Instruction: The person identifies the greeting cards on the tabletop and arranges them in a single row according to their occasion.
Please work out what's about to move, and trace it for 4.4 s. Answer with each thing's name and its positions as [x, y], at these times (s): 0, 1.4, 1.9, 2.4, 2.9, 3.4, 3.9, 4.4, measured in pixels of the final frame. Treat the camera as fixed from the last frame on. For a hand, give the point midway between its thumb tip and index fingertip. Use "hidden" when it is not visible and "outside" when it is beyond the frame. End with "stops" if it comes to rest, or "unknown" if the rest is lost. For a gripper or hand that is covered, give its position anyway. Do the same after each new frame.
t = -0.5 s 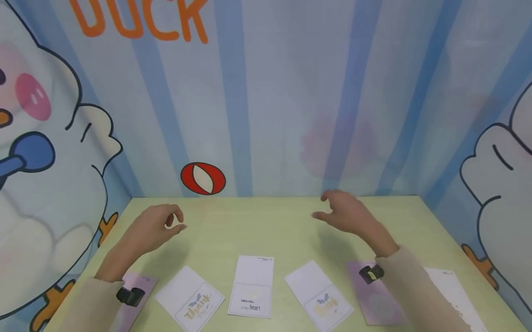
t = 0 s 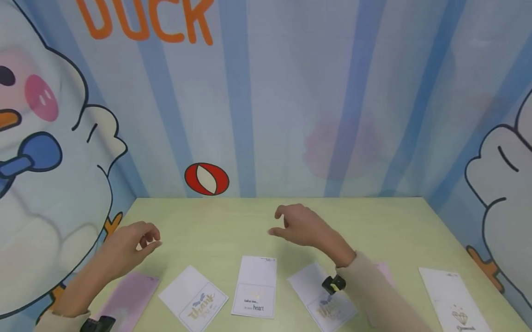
left hand: [168, 240] [142, 284] [146, 283] [150, 284] [150, 285] [151, 284] [147, 287] [137, 269]
right hand: [271, 222] [154, 284] [147, 283] [150, 285] [149, 288] [148, 288] [148, 290] [152, 272]

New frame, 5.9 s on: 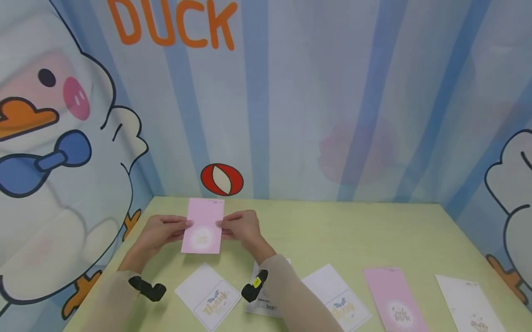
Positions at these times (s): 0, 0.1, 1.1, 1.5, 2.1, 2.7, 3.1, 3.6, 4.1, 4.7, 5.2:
pink greeting card: [204, 226] [205, 227] [206, 232] [206, 235] [205, 239] [211, 239] stops
left hand: [197, 217] [198, 218] [199, 224] [198, 227] [197, 232] [210, 219] [235, 220] [277, 225] [328, 242] [367, 277] [376, 275]
right hand: [223, 218] [224, 218] [224, 225] [224, 227] [225, 230] [227, 220] [243, 218] [288, 226] [340, 246] [377, 273] [384, 278]

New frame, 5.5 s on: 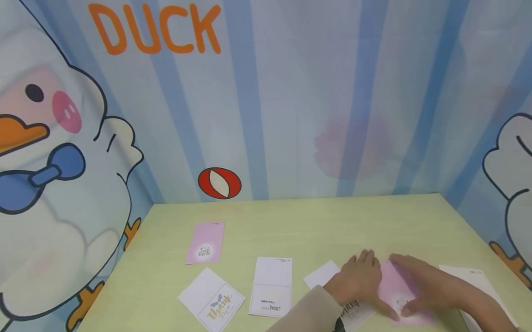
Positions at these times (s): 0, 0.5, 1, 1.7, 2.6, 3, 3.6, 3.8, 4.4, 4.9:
pink greeting card: [400, 291] [400, 291] [404, 294] [390, 278] [328, 245] [298, 237] [260, 234] [252, 230] [239, 234] [238, 238]
left hand: [378, 275] [378, 277] [378, 276] [361, 253] [309, 228] [281, 223] [248, 223] [241, 221] [230, 225] [229, 229]
right hand: [386, 272] [386, 274] [387, 262] [386, 253] [335, 232] [309, 227] [275, 222] [267, 219] [253, 225] [253, 230]

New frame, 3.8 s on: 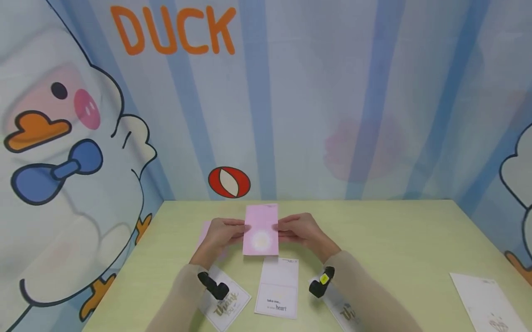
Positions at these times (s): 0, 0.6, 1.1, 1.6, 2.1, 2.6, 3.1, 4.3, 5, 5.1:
pink greeting card: [261, 230] [247, 231] [246, 237] [245, 239] [243, 241] [248, 242] stops
left hand: [249, 221] [238, 224] [237, 228] [237, 231] [237, 231] [231, 232] [219, 259] [215, 287] [215, 291] [215, 292]
right hand: [275, 220] [261, 225] [260, 230] [260, 231] [261, 232] [256, 227] [242, 239] [214, 283] stops

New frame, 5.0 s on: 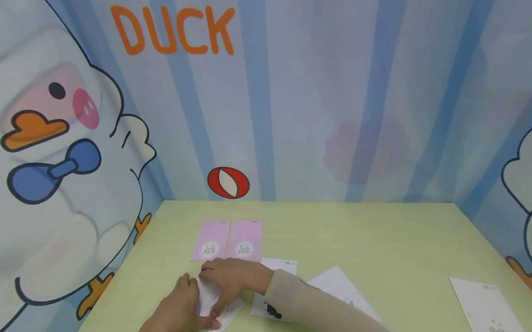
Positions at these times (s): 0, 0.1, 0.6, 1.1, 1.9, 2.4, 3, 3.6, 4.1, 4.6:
white Thank You card: [211, 299] [210, 298] [213, 301] [219, 309] [221, 286] [243, 254] [269, 235] [282, 237] stops
left hand: [212, 292] [212, 293] [213, 291] [213, 299] [217, 267] [231, 242] [257, 225] [270, 225] [268, 228] [266, 229]
right hand: [209, 286] [210, 288] [212, 287] [219, 289] [233, 265] [253, 239] [279, 224] [293, 227] [291, 230] [289, 231]

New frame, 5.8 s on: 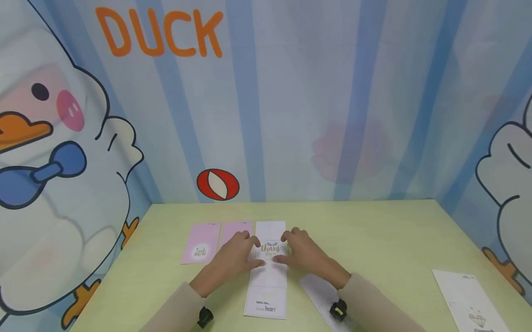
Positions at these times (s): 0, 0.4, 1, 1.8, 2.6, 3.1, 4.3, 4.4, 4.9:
white card with heart lettering: [267, 288] [267, 288] [268, 297] [270, 301] [269, 306] [268, 306] [295, 238] [300, 234] [324, 230]
left hand: [261, 249] [264, 265] [268, 275] [265, 285] [260, 291] [258, 286] [278, 229] [284, 226] [306, 222]
right hand: [277, 244] [273, 260] [271, 277] [275, 284] [279, 288] [281, 283] [306, 228] [311, 225] [330, 221]

